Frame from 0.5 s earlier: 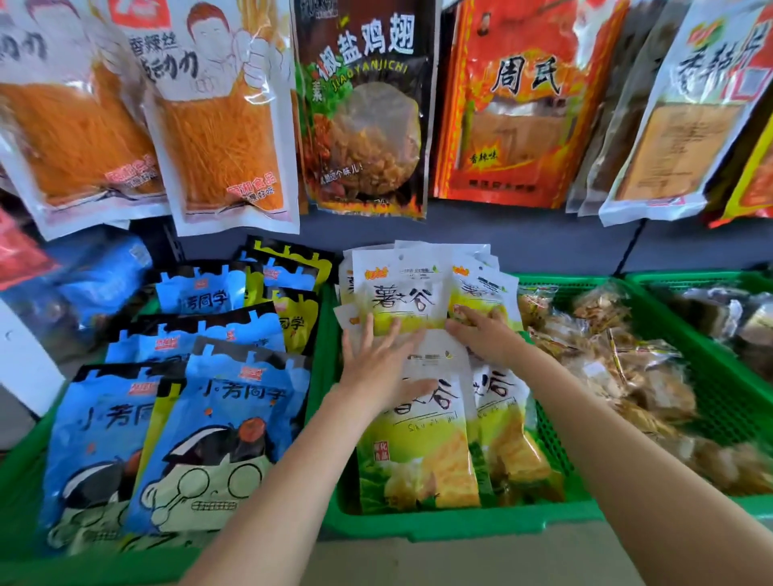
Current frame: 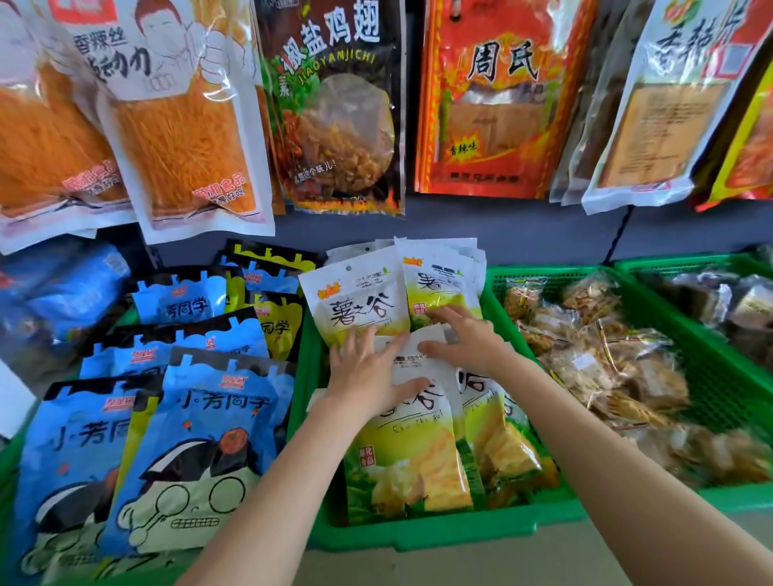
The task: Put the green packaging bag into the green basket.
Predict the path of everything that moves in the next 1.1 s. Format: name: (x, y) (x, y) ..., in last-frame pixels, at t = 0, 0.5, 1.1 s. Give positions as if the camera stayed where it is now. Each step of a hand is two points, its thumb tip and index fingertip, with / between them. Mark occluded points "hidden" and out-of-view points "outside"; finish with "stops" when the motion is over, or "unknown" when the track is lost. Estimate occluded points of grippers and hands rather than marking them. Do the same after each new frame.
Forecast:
green and white snack bag: (405, 433) (399, 431) (398, 402)
left hand: (429, 377)/(406, 323) (463, 352)/(453, 296) (541, 381)/(543, 338)
right hand: (415, 344)/(423, 310) (512, 309)/(507, 290) (684, 349)/(673, 331)

